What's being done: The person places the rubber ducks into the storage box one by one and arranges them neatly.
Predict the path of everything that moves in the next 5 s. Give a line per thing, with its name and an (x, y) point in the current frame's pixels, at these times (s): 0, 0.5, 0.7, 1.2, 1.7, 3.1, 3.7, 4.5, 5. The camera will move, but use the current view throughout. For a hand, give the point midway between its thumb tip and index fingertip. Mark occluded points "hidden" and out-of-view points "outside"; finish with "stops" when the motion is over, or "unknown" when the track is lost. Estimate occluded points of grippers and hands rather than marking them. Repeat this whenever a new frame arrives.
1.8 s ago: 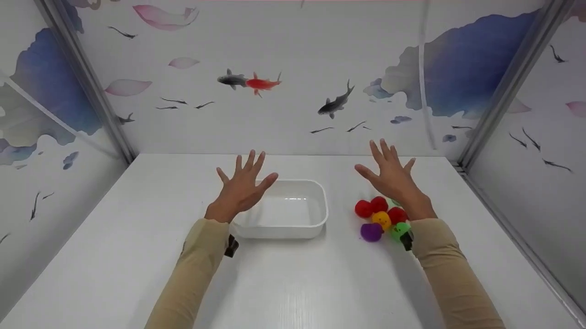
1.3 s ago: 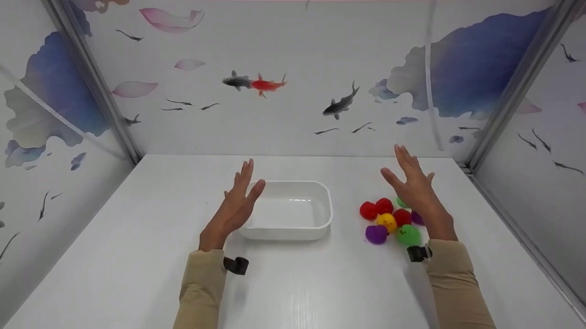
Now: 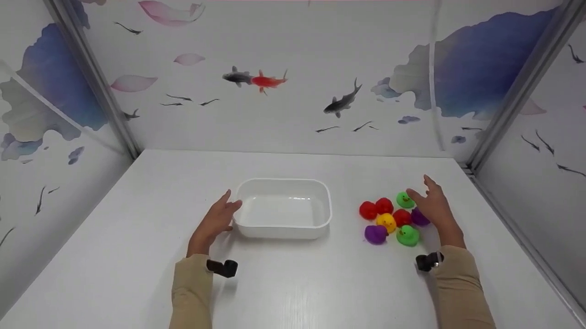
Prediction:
green rubber duck: (405, 200) (405, 200) (404, 200) (404, 200) (405, 193) (352, 182) (321, 183) (286, 183) (269, 187)
right hand: (419, 183) (413, 188) (411, 191) (410, 196) (410, 189) (360, 181) (329, 182) (292, 181) (275, 186)

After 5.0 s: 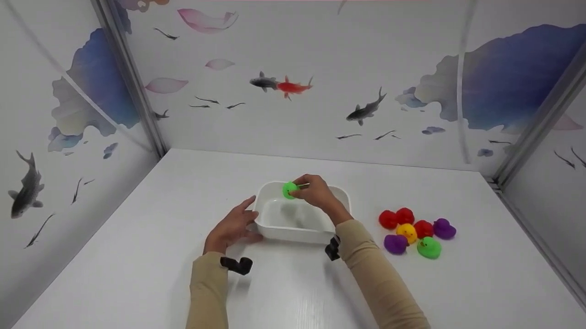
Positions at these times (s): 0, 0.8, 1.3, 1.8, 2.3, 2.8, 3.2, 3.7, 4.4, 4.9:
green rubber duck: (290, 190) (279, 202) stops
right hand: (296, 190) (285, 200) (283, 200) (291, 193) (320, 194) (358, 189) (385, 190) (409, 197) (412, 207) (408, 212)

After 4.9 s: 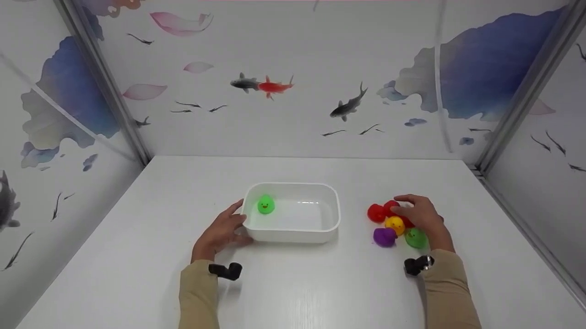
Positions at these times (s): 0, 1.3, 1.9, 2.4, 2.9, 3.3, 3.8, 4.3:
red rubber duck: (391, 208) (381, 181) (339, 169) (306, 174) (293, 186) (288, 194) (284, 203) (283, 205)
right hand: (395, 204) (387, 177) (345, 165) (311, 171) (297, 183) (292, 191) (287, 200) (287, 202)

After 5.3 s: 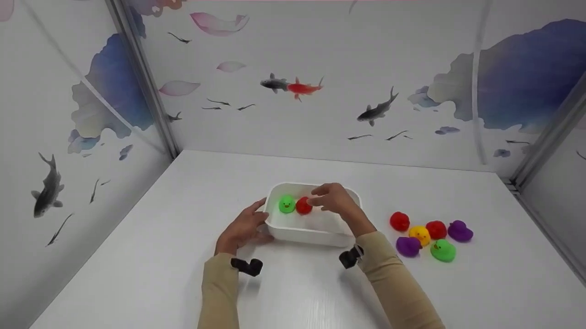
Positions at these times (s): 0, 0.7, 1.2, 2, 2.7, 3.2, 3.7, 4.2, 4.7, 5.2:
purple rubber duck: (460, 231) (460, 231) (460, 231) (460, 231) (460, 231) (460, 233) (460, 232) (460, 226) (451, 208) (433, 198)
right hand: (314, 198) (369, 196) (400, 195) (452, 197) (461, 212) (459, 221) (457, 225) (458, 219) (450, 202) (433, 193)

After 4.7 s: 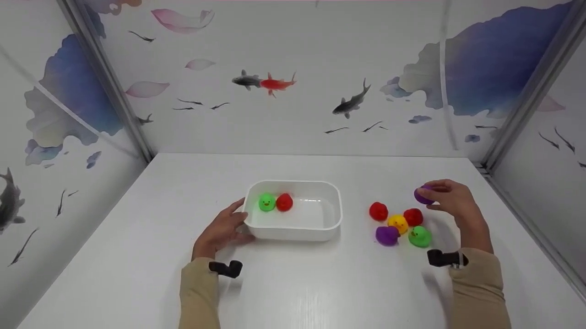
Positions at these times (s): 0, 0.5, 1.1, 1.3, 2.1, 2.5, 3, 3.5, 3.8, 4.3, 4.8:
purple rubber duck: (425, 195) (407, 187) (379, 184) (367, 184) (317, 181) (308, 190) (304, 197) (301, 203) stops
right hand: (425, 189) (407, 181) (382, 180) (371, 179) (321, 178) (313, 187) (307, 193) (305, 201) (305, 199) (313, 193) (341, 194)

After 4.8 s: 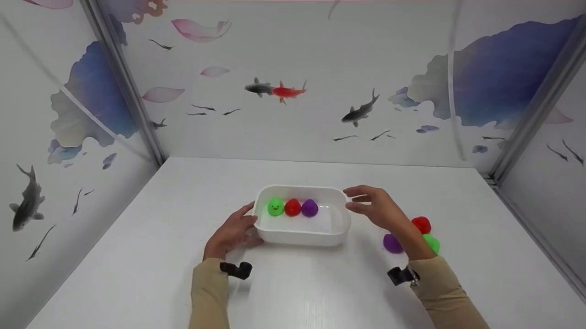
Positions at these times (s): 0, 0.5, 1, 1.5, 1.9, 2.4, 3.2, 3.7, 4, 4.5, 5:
red rubber duck: (421, 226) (421, 226) (421, 226) (421, 226) (421, 226) (421, 225) (419, 216) (412, 206) (402, 200) (374, 193) (347, 189)
right hand: (349, 200) (381, 196) (420, 193) (428, 206) (423, 216) (421, 220) (420, 212) (415, 202) (405, 197) (377, 190) (350, 186)

